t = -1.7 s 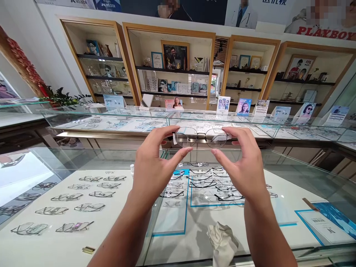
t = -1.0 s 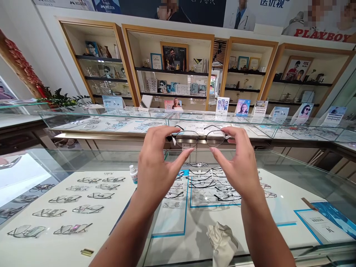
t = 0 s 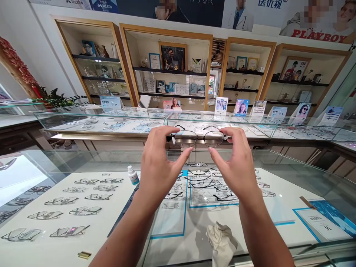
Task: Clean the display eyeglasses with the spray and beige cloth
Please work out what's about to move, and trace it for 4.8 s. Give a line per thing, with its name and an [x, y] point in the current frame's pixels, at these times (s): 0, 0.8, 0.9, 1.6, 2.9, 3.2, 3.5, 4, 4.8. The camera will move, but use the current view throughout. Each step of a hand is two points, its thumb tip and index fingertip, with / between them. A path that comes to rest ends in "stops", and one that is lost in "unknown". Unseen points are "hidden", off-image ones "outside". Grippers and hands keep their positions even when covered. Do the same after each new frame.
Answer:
thin metal-rimmed eyeglasses: [199, 136] [198, 137] [198, 137] [197, 137] [198, 134] [199, 135] [199, 136] [200, 136] [199, 150]
left hand: [188, 146]/[181, 131] [190, 148]/[184, 132] [189, 148]/[184, 131] [187, 146]/[180, 128] [190, 144]/[179, 128] [191, 145]/[181, 128] [192, 145]/[182, 129] [191, 145]/[183, 129] [197, 155]/[202, 140]
right hand: [217, 147]/[218, 132] [214, 148]/[216, 132] [214, 148]/[216, 131] [212, 147]/[216, 130] [226, 134]/[224, 126] [225, 135]/[218, 129] [230, 132]/[217, 130] [229, 134]/[220, 129] [208, 152]/[207, 155]

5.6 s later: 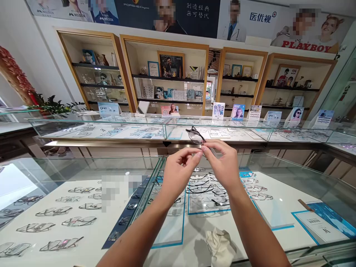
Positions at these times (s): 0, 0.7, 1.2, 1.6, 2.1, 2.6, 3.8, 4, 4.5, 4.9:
thin metal-rimmed eyeglasses: [196, 137] [196, 147] [204, 173] [206, 191] hidden hidden [198, 202] stops
black round-rimmed eyeglasses: [199, 190] [199, 190] [199, 190] [202, 189] [204, 188] [205, 187] [194, 153] [187, 148] [190, 147] [191, 148]
left hand: [203, 153]/[203, 154] [195, 149]/[194, 153] [197, 175]/[195, 179] [198, 190]/[199, 194] [197, 198]/[199, 199] [199, 185]/[199, 186] [194, 150]/[193, 152] [191, 149]/[190, 150] [195, 151]/[193, 153] [196, 152]/[193, 155]
right hand: [204, 147]/[200, 147] [202, 155]/[198, 154] [225, 155]/[234, 168] [222, 159]/[224, 169] [218, 160]/[222, 168] [218, 162]/[221, 167] [209, 156]/[211, 153] [205, 145]/[212, 142] [203, 150]/[214, 148] [202, 153]/[211, 149]

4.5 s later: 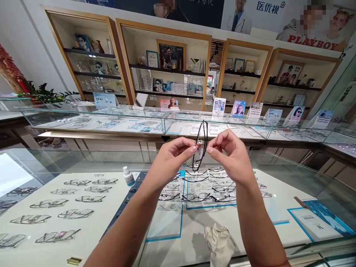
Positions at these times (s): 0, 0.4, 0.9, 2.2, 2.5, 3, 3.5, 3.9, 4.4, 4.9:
black round-rimmed eyeglasses: [200, 145] [201, 147] [204, 149] [194, 147] [192, 144] [177, 130] [204, 136] [210, 142] [210, 155] [210, 167]
small white spray bottle: [128, 177] [128, 177] [128, 177] [128, 177] [128, 177] [128, 177] [128, 177] [128, 177] [128, 177] [156, 163]
left hand: [198, 148]/[196, 149] [199, 149]/[196, 152] [201, 150]/[197, 153] [191, 148]/[188, 151] [187, 142]/[186, 145] [173, 131]/[172, 134] [197, 148]/[195, 149] [162, 154]/[164, 148] [136, 177]/[127, 171] [158, 159]/[162, 165]
right hand: [207, 148]/[219, 146] [207, 150]/[216, 146] [208, 154]/[215, 149] [194, 159]/[191, 152] [194, 157]/[196, 153] [201, 152]/[203, 154] [190, 156]/[186, 148] [198, 155]/[195, 156] [204, 162]/[197, 165] [210, 166]/[202, 170]

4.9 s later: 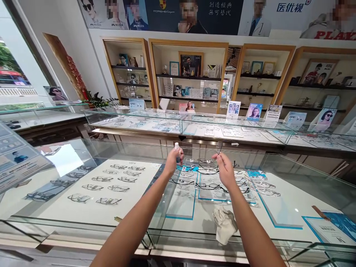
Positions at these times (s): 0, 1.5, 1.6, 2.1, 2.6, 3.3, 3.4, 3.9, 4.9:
black round-rimmed eyeglasses: [218, 154] [209, 159] [210, 159] [210, 158] [212, 158] [223, 153] stops
small white spray bottle: [177, 152] [195, 166] [197, 168] [178, 155] [159, 160] stops
beige cleaning cloth: [225, 224] [225, 224] [225, 224] [225, 224] [225, 224] [225, 224] [225, 224] [218, 202] hidden
left hand: [179, 149]/[181, 154] [198, 162]/[195, 173] [202, 165]/[196, 174] [183, 153]/[182, 157] [164, 160]/[161, 159] [210, 177]/[208, 176] [226, 208]/[225, 199] [216, 194]/[221, 196] unknown
right hand: [219, 156]/[212, 159] [208, 160]/[204, 166] [210, 159]/[205, 165] [212, 158]/[207, 163] [213, 158]/[209, 162] [224, 152]/[220, 155] stops

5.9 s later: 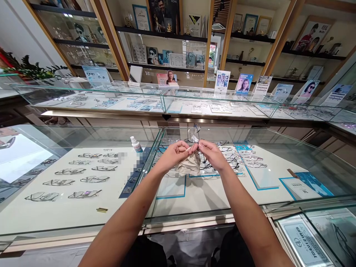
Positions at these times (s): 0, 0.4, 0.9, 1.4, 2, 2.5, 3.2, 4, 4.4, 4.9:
black round-rimmed eyeglasses: [197, 141] [200, 142] [200, 142] [205, 140] [201, 140] [199, 140] [197, 142] stops
beige cleaning cloth: [189, 163] [189, 164] [185, 147] [192, 149] [195, 157] [195, 156] stops
left hand: [194, 151]/[188, 151] [195, 156]/[192, 156] [185, 142]/[178, 144] [190, 145]/[184, 149] [196, 149]/[190, 150] [197, 152]/[200, 152] [196, 150]/[197, 149] [193, 151]/[194, 159] [195, 151]/[196, 147] [194, 152]/[197, 145]
right hand: [200, 144]/[193, 152] [202, 142]/[197, 150] [202, 141]/[196, 148] [203, 138]/[196, 141] [200, 139]/[193, 143] [198, 141]/[192, 144] [194, 143]/[188, 144] [194, 145]/[194, 148] stops

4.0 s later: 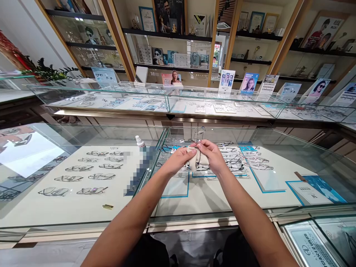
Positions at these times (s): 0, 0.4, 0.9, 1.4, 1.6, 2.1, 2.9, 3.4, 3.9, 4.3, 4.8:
black round-rimmed eyeglasses: [199, 144] [199, 144] [199, 143] [198, 144] [199, 146] [198, 144] [196, 146] [188, 150] [188, 150] [188, 150] [191, 150]
beige cleaning cloth: [196, 159] [195, 156] [196, 156] [193, 157] [197, 158] [194, 157] [188, 144] stops
left hand: [197, 151]/[198, 159] [199, 151]/[200, 147] [199, 152]/[201, 145] [195, 148]/[199, 144] [197, 150]/[201, 144] [196, 148]/[199, 145] [183, 138]/[192, 142] [186, 140]/[192, 143] [185, 140]/[191, 144] [185, 138]/[189, 145] [191, 144]/[191, 143]
right hand: [198, 145]/[198, 148] [198, 145]/[199, 149] [199, 143]/[198, 147] [198, 145]/[198, 148] [199, 143]/[199, 147] [198, 144]/[198, 147] [200, 144]/[198, 148] [189, 152]/[188, 155] stops

